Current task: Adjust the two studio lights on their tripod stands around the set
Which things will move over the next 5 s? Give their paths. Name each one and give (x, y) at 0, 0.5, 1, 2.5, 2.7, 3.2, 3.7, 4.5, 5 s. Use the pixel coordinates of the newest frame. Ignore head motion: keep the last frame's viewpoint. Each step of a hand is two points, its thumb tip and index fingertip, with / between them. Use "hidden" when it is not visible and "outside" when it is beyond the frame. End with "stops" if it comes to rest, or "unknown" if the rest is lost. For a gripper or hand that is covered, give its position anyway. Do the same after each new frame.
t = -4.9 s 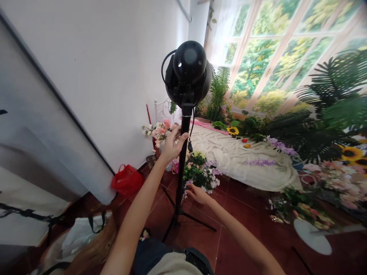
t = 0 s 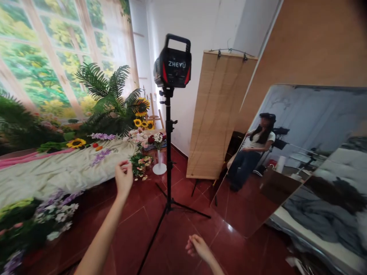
black and red ZHEYU light on tripod stand: (173, 70) (173, 68) (175, 80) (178, 122) (176, 115) (176, 119) (176, 120) (175, 105) (177, 83)
left hand: (129, 164)/(125, 161) (172, 133)/(171, 132) (174, 124)/(171, 124) (173, 148)/(170, 147) (173, 148)/(170, 147) (172, 149)/(170, 147) (172, 151)/(170, 150) (172, 144)/(170, 142) (172, 121)/(170, 120)

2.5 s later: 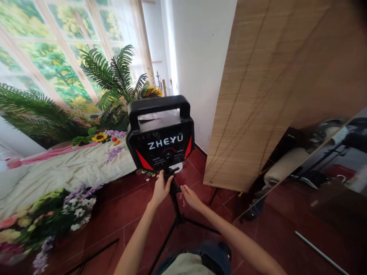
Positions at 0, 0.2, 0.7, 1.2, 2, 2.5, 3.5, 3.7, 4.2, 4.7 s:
black and red ZHEYU light on tripod stand: (162, 145) (159, 128) (160, 139) (164, 141) (155, 104) (123, 2) (147, 96) (149, 96) stops
left hand: (171, 173)/(168, 169) (171, 174)/(168, 168) (171, 174)/(168, 169) (171, 179)/(169, 173) (168, 169)/(166, 163) (160, 134)/(159, 130) (152, 111)/(156, 110) (152, 111)/(155, 110) stops
right hand: (180, 186)/(181, 193) (178, 186)/(180, 191) (179, 190)/(180, 189) (179, 191)/(178, 187) (178, 187)/(179, 190) (179, 187)/(180, 190) (178, 191)/(179, 189) (179, 185)/(181, 185) (178, 191)/(179, 189) (176, 183)/(178, 193)

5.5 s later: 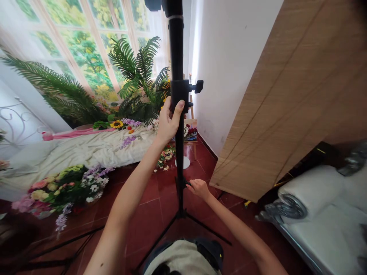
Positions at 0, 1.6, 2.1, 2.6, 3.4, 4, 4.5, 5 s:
black and red ZHEYU light on tripod stand: (179, 90) (185, 163) hidden hidden hidden hidden hidden hidden
right hand: (187, 185)/(192, 188) (185, 190)/(182, 191) unknown

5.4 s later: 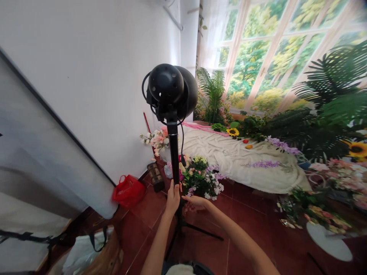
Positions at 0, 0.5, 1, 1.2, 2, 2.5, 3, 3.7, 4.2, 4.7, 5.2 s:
round black studio light on tripod stand: (171, 98) (170, 96) (170, 96) (171, 96) (166, 96) (171, 94) (170, 93) (170, 122) (170, 144) (172, 157) (172, 171)
left hand: (177, 184)/(180, 186) (176, 184)/(180, 186) (176, 184)/(180, 186) (176, 184)/(180, 186) (177, 184)/(177, 179) (177, 184)/(178, 177) (177, 183)/(177, 177) (178, 193)/(179, 187) (179, 201)/(180, 196) stops
right hand: (182, 197)/(186, 206) (182, 203)/(183, 203) (184, 211)/(187, 206) (183, 199)/(184, 209) (183, 202)/(186, 202) (182, 200)/(185, 198) (184, 204)/(184, 202) (183, 202)/(184, 198) (183, 201)/(184, 198) stops

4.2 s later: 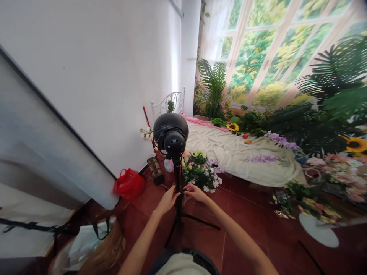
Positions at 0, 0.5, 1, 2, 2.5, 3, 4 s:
round black studio light on tripod stand: (171, 137) (174, 150) (173, 164) (173, 164) (175, 163) (177, 142) (172, 82)
left hand: (180, 193)/(181, 188) (180, 194)/(181, 189) (180, 194)/(181, 188) (181, 194)/(179, 189) (181, 193)/(180, 188) (180, 181)/(181, 177) (180, 149)/(180, 145)

